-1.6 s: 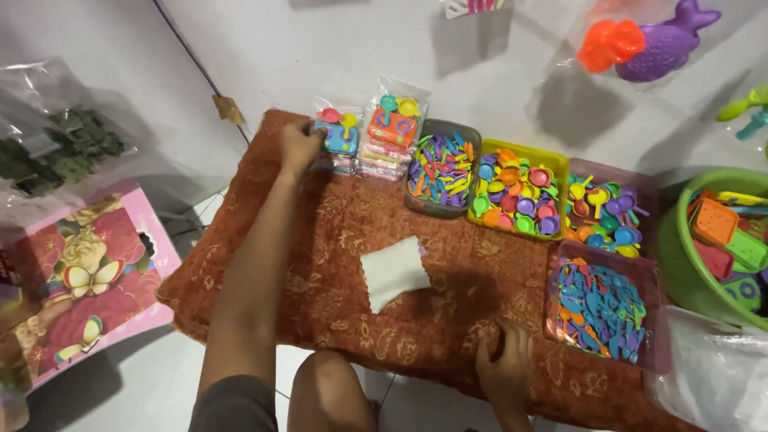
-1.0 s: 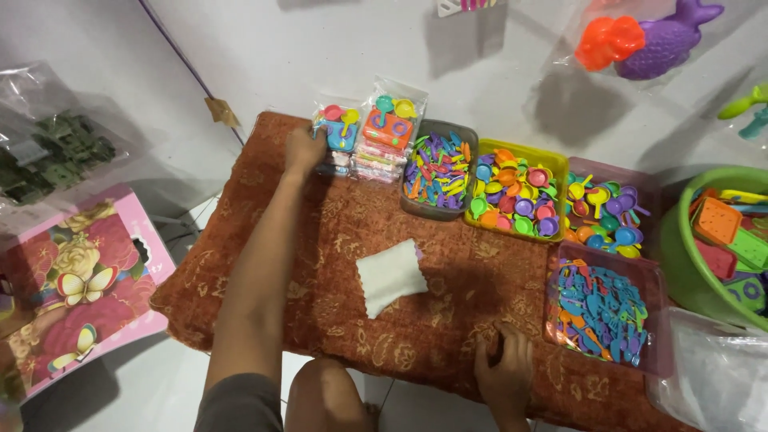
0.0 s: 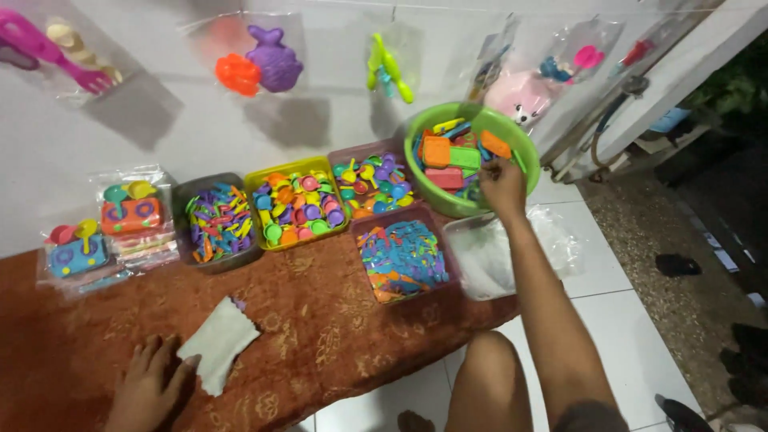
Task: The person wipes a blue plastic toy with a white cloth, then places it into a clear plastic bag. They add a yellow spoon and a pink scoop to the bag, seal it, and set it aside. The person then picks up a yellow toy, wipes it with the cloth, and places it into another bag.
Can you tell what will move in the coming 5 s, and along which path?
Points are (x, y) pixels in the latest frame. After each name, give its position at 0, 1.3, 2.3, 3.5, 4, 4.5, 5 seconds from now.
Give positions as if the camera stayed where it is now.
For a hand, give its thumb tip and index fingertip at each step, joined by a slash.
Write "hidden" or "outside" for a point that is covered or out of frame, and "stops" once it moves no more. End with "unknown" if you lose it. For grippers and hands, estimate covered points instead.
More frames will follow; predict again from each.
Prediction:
white cloth with purple back: (220, 342) (294, 405) (294, 431) outside outside (309, 424) outside
yellow toy stove: hidden (321, 415) outside outside outside (376, 412) (364, 397)
left hand: (191, 365)/(173, 339) (287, 424)/(305, 398) outside outside outside outside outside
right hand: (483, 177)/(484, 176) outside outside outside outside (397, 392)/(364, 398) (373, 423)/(368, 421)

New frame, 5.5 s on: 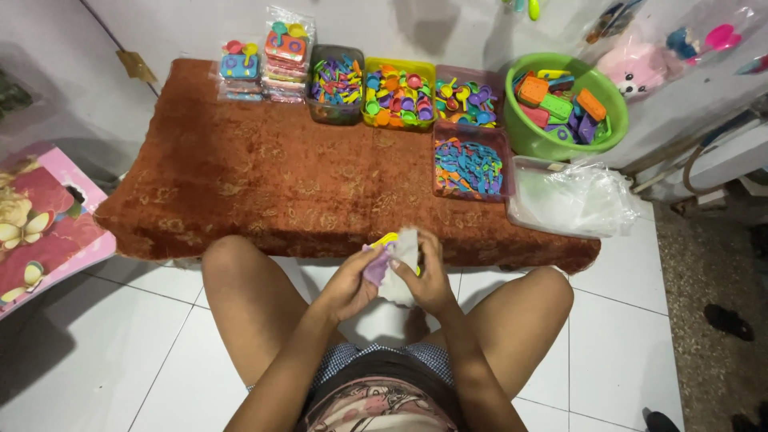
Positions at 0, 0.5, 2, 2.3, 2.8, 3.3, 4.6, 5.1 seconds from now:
white cloth with purple back: (397, 263) (390, 259) (377, 242) (376, 240) (384, 234) (390, 249) (378, 257) (388, 238)
yellow toy stove: (386, 242) (374, 239) hidden (387, 268) (390, 255) hidden (355, 269) (373, 274)
left hand: (375, 245)/(395, 248) (366, 245)/(383, 229) (383, 264)/(385, 246) (380, 262)/(388, 250) (400, 270)/(390, 240) (362, 260)/(379, 256) (347, 255)/(372, 248) (364, 264)/(376, 241)
right hand: (391, 264)/(401, 244) (385, 284)/(405, 240) (399, 267)/(388, 244) (402, 275)/(392, 249) (408, 268)/(394, 243) (378, 283)/(378, 244) (372, 296)/(364, 273) (393, 274)/(382, 249)

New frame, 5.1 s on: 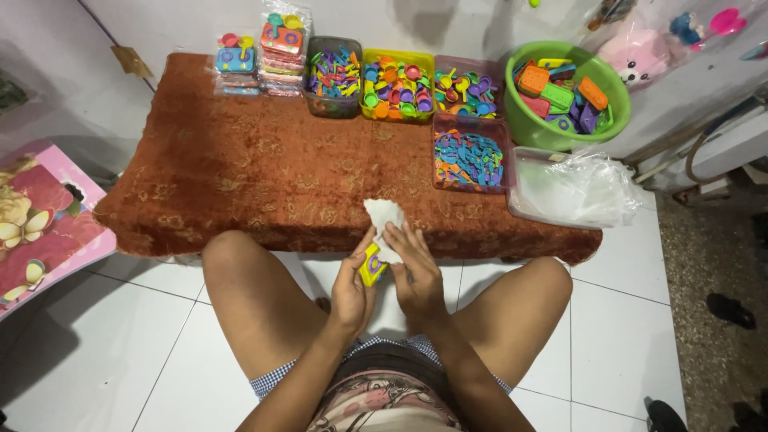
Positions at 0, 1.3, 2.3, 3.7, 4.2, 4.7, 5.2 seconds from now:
white cloth with purple back: (386, 227) (372, 238) (377, 241) (378, 243) (379, 237) stops
yellow toy stove: (372, 264) (358, 264) (361, 268) (365, 279) (363, 254) (383, 278) (378, 256)
left hand: (363, 254)/(375, 230) (347, 247)/(362, 233) (346, 256)/(360, 242) (356, 268)/(364, 231) (360, 268)/(354, 223) (384, 278)/(369, 230) (384, 280)/(380, 238)
right hand: (393, 263)/(381, 238) (376, 272)/(365, 245) (378, 276)/(366, 251) (377, 273)/(367, 255) (380, 276)/(369, 249) (391, 268)/(378, 242) (393, 267)/(379, 240)

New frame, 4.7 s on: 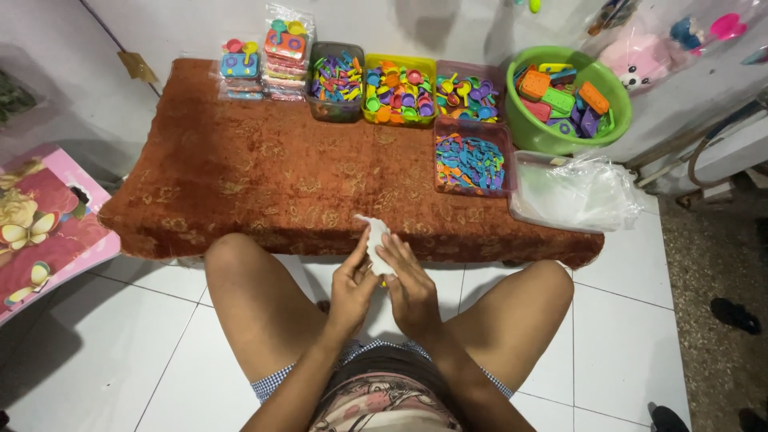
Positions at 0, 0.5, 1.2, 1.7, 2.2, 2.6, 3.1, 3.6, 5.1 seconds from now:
white cloth with purple back: (378, 242) (381, 240) (376, 241) (380, 240) (378, 244) (377, 244) (375, 255) (380, 252) (387, 219)
yellow toy stove: (382, 280) (376, 258) (373, 257) (371, 256) (356, 272) (354, 272) (346, 263) (352, 252) (364, 240)
left hand: (382, 280)/(367, 232) (382, 282)/(378, 241) (356, 262)/(374, 246) (357, 256)/(376, 228) (356, 271)/(361, 223) (337, 261)/(343, 221) (335, 250)/(358, 242) (346, 240)/(367, 236) (345, 228)/(369, 224)
right hand: (389, 269)/(375, 244) (390, 268)/(377, 242) (377, 275)/(368, 245) (384, 271)/(376, 237) (376, 281)/(367, 250) (372, 283)/(361, 255) (370, 283)/(353, 268) (371, 282)/(355, 263) (380, 251)/(370, 224)

